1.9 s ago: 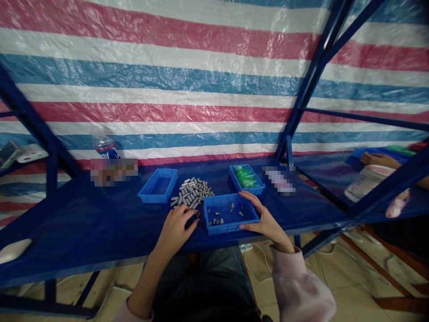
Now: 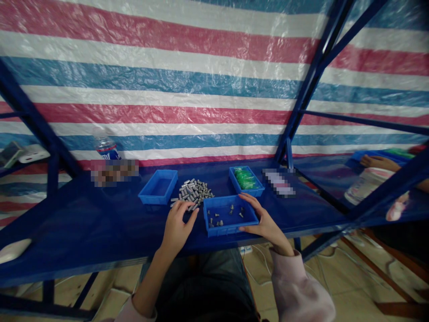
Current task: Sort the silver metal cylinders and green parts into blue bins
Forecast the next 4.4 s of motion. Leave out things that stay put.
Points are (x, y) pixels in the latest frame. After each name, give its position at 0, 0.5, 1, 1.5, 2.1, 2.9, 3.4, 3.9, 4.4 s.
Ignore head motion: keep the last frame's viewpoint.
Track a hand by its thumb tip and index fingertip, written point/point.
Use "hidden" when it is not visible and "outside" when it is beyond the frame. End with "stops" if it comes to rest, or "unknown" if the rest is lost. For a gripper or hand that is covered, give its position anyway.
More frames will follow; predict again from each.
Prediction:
silver metal cylinder: hidden hidden hidden (189, 228) (189, 225) (187, 221) (206, 211) hidden hidden
left hand: (196, 209)/(196, 205) (196, 217)/(197, 218) (195, 219)/(196, 219) (191, 229)/(192, 224) (191, 225)/(185, 224) (186, 220)/(185, 221) (205, 214)/(207, 210) (194, 208)/(198, 201) (198, 206)/(200, 205)

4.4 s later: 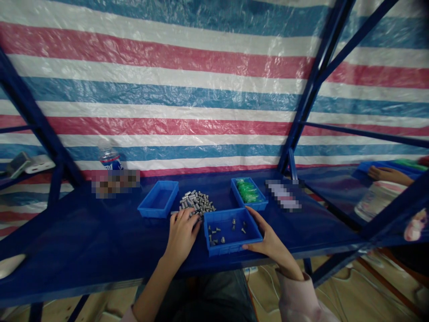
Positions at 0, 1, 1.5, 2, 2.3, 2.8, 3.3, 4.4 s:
silver metal cylinder: hidden hidden (199, 216) (207, 220) (209, 226) hidden hidden hidden

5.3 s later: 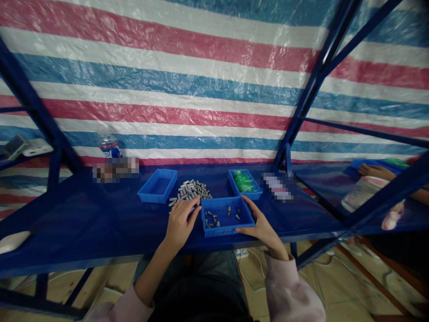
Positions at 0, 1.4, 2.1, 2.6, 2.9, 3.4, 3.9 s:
blue plastic bin: (227, 216) (228, 217) (229, 216) (239, 205) (246, 199) (235, 209) (230, 214)
left hand: (199, 208)/(202, 199) (202, 212)/(207, 201) (198, 212)/(204, 202) (199, 211)/(205, 204) (200, 212)/(205, 206) (200, 212)/(205, 212) (199, 218)/(206, 214)
right hand: (237, 228)/(241, 195) (237, 228)/(242, 195) (238, 227)/(243, 194) (253, 214)/(253, 200) (260, 210)/(261, 203) (245, 220)/(252, 210) (238, 226)/(246, 213)

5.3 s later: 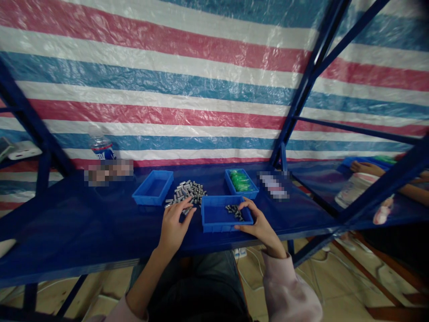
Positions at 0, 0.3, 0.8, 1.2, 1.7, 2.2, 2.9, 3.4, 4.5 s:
silver metal cylinder: hidden hidden hidden hidden hidden (198, 203) (204, 205) (214, 214) (214, 214)
left hand: (193, 209)/(193, 198) (210, 209)/(210, 196) (197, 211)/(205, 201) (198, 213)/(206, 206) (197, 213)/(203, 213) (197, 204)/(197, 198) (203, 208)/(204, 202) (196, 209)/(203, 199) (196, 213)/(202, 213)

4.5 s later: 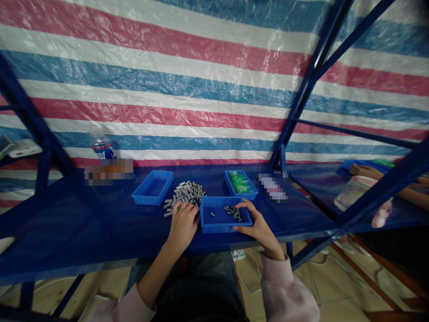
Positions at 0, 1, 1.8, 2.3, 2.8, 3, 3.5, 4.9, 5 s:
silver metal cylinder: hidden hidden hidden hidden hidden hidden (197, 202) (207, 209) (207, 217)
left hand: (195, 214)/(201, 214) (197, 206)/(198, 199) (195, 209)/(203, 198) (193, 213)/(204, 205) (193, 209)/(199, 205) (191, 208)/(196, 204) (195, 206)/(196, 199) (204, 212)/(209, 208) (204, 212)/(209, 207)

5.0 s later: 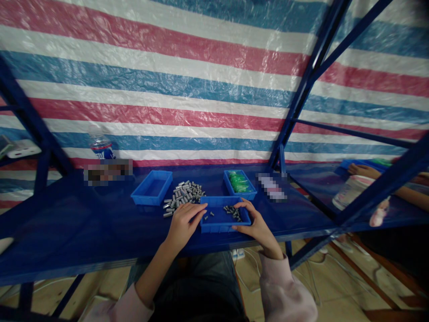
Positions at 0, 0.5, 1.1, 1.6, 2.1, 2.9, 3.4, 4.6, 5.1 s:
blue plastic bin: (225, 215) (226, 213) (233, 205) (226, 213) stops
silver metal cylinder: hidden hidden hidden hidden hidden hidden (194, 203) (207, 211) (207, 211)
left hand: (203, 212)/(208, 206) (197, 207)/(198, 193) (198, 211)/(201, 201) (196, 212)/(203, 202) (193, 213)/(203, 201) (192, 210)/(199, 207) (193, 206)/(197, 203) (193, 213)/(202, 202) (193, 211)/(198, 200)
right hand: (233, 227)/(235, 208) (234, 225)/(242, 216) (243, 217)/(253, 215) (233, 225)/(237, 212) stops

